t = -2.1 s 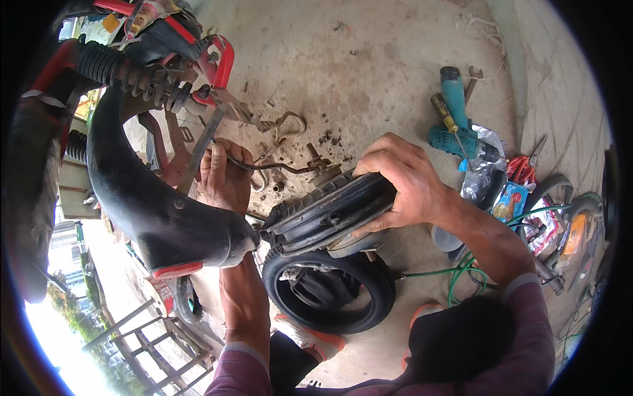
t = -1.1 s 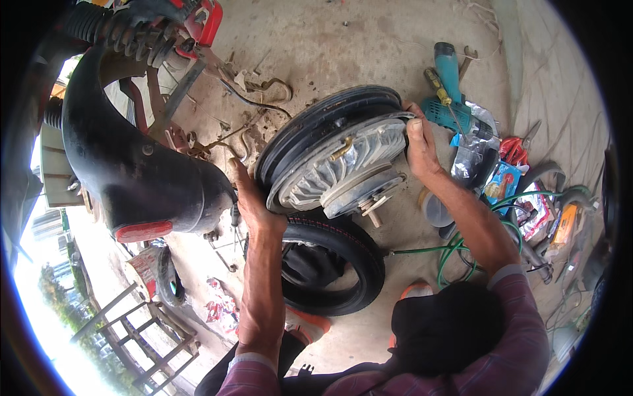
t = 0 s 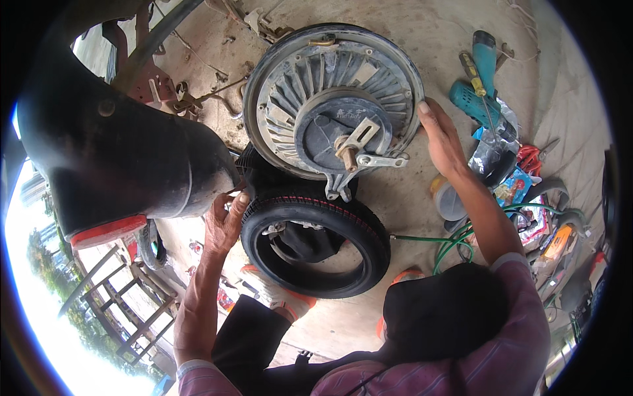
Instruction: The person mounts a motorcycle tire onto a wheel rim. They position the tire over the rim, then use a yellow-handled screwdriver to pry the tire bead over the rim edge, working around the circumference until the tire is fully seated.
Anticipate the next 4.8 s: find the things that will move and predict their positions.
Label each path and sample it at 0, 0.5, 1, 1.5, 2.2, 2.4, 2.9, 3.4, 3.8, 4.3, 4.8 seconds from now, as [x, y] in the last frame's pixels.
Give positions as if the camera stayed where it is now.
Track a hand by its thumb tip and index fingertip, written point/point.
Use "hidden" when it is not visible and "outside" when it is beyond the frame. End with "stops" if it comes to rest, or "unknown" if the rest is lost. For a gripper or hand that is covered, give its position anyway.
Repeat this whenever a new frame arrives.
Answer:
metal wheel rim with hub motor: [333, 103] [334, 136] stops
black motorcycle tire: [315, 244] [316, 251] [312, 279] [350, 195] [358, 159] [361, 189] [388, 206] [399, 215] [394, 228] [402, 231] [388, 235]
left hand: [246, 194]/[239, 185] [263, 237]/[254, 203] [255, 261]/[243, 227] [279, 202]/[251, 157] [242, 130]/[231, 101] [259, 164]/[250, 122] [274, 200]/[298, 157] [305, 223]/[318, 179] [306, 232]/[317, 188] [298, 314]/[308, 236] [229, 166]/[296, 177]
right hand: [422, 103]/[415, 100] [414, 180]/[421, 152] [390, 256]/[379, 240] [481, 144]/[465, 124] [481, 95]/[462, 77] [490, 147]/[467, 135] [510, 182]/[487, 168] [511, 195]/[495, 178] [509, 203]/[480, 192] [532, 211]/[504, 182] [535, 216]/[514, 195]

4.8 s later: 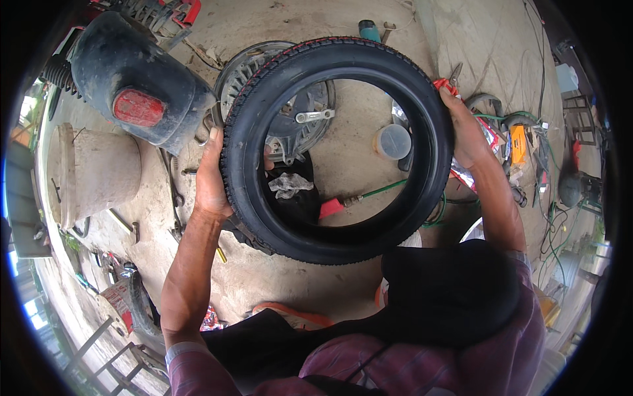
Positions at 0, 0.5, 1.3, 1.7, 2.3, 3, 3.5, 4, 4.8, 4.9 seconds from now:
black motorcycle tire: [338, 150] [338, 150] [335, 160] [335, 159] [344, 155] [421, 159] [390, 120] [383, 123] [373, 123] [372, 122]
left hand: [210, 128]/[258, 136] [211, 133]/[256, 137] [222, 122]/[261, 127] [214, 120]/[254, 130] [212, 123]/[251, 129] [221, 92]/[283, 91] [260, 103]/[261, 89] [233, 108]/[275, 102] [238, 110]/[285, 111] [239, 110]/[285, 112]
right hand: [443, 89]/[423, 93] [430, 85]/[413, 93] [427, 83]/[409, 87] [418, 76]/[402, 85] [418, 75]/[402, 85] [557, 99]/[529, 90] [499, 74]/[472, 81] [484, 77]/[462, 84] [478, 91]/[451, 91] [479, 91]/[452, 91]

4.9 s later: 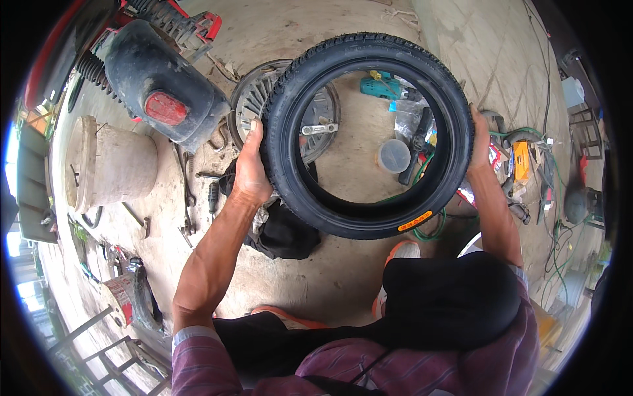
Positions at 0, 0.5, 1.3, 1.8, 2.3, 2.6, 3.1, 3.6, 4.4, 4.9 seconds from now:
black motorcycle tire: [368, 136] [367, 135] [362, 152] [361, 150] [366, 107] [366, 95] [374, 93] [370, 100] [368, 105] [367, 109]
left hand: [249, 120]/[290, 124] [249, 118]/[291, 122] [256, 113]/[291, 120] [270, 120]/[286, 127] [246, 118]/[269, 114] [253, 130]/[276, 115] [269, 133]/[284, 122] [275, 139]/[283, 128] [286, 136]/[288, 126] [286, 136]/[289, 127]
right hand: [472, 105]/[447, 106] [473, 105]/[446, 105] [459, 98]/[437, 104] [450, 86]/[429, 91] [465, 138]/[433, 113] [456, 137]/[437, 102] [472, 138]/[443, 101] [464, 141]/[438, 104] [468, 147]/[442, 113] [466, 147]/[440, 116]

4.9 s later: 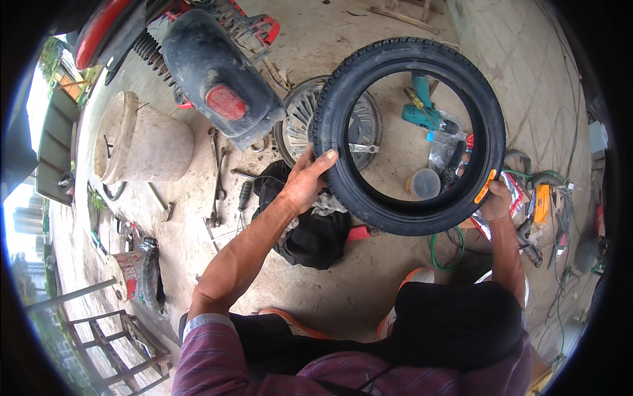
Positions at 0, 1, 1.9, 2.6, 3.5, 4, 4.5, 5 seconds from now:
black motorcycle tire: [409, 137] [397, 140] [403, 139] [404, 141] [387, 143] [412, 144] [460, 164] [458, 183]
left hand: [333, 150]/[333, 141] [322, 155]/[323, 144] [326, 152]/[325, 141] [328, 153]/[327, 142] [310, 159]/[310, 148] [314, 149]/[324, 145] [341, 136]/[364, 148] [345, 148]/[370, 163]
right hand: [493, 185]/[473, 152] [481, 183]/[461, 153] [490, 187]/[470, 155] [489, 189]/[468, 157] [472, 187]/[454, 155] [533, 182]/[478, 139] [578, 210]/[547, 170] [564, 243]/[525, 192]

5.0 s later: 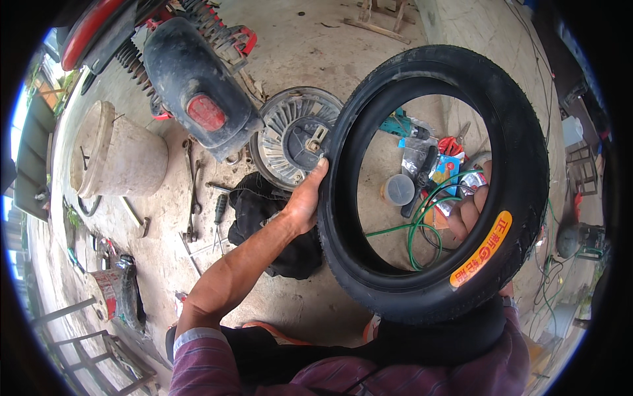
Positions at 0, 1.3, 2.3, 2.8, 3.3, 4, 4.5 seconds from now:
black motorcycle tire: [433, 184] [407, 214] [412, 205] [364, 166] [339, 161] [324, 161] [309, 146]
left hand: [320, 157]/[344, 171] [324, 170]/[345, 190] [310, 174]/[319, 177] [282, 208]/[280, 186] [293, 225]/[292, 217] [286, 216]/[290, 222] [253, 186]/[262, 205]
right hand: [542, 229]/[499, 186] [521, 256]/[477, 235] [517, 276]/[475, 235] [491, 157]/[433, 135] [403, 77]/[386, 98] [360, 80]/[354, 93] [360, 77]/[354, 86]

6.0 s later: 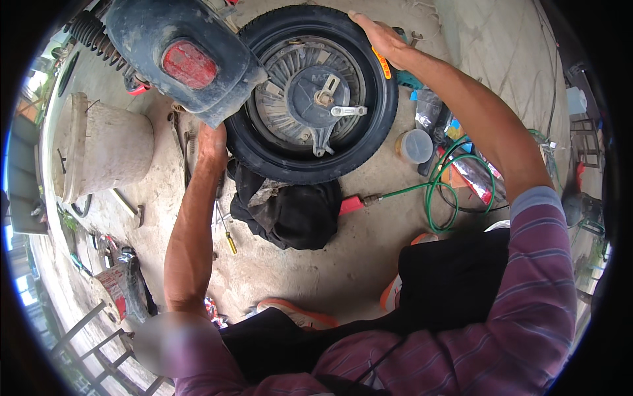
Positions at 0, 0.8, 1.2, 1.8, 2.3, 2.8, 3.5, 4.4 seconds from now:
black motorcycle tire: [311, 95] [309, 96] [302, 92] [315, 94] [308, 95] [293, 98] [294, 97] [386, 115]
left hand: [212, 99]/[217, 107] [217, 107]/[219, 103] [222, 101]/[233, 100] [225, 77]/[243, 85] [223, 86]/[242, 89] [209, 108]/[228, 109] [209, 104]/[230, 110] [336, 181]/[332, 107]
right hand: [351, 14]/[349, 26] [348, 6]/[339, 30] [349, 12]/[343, 25] [363, 8]/[351, 24] [354, 6]/[350, 23] [320, 5]/[336, 11] [330, 1]/[345, 10] [459, 18]/[432, 25]

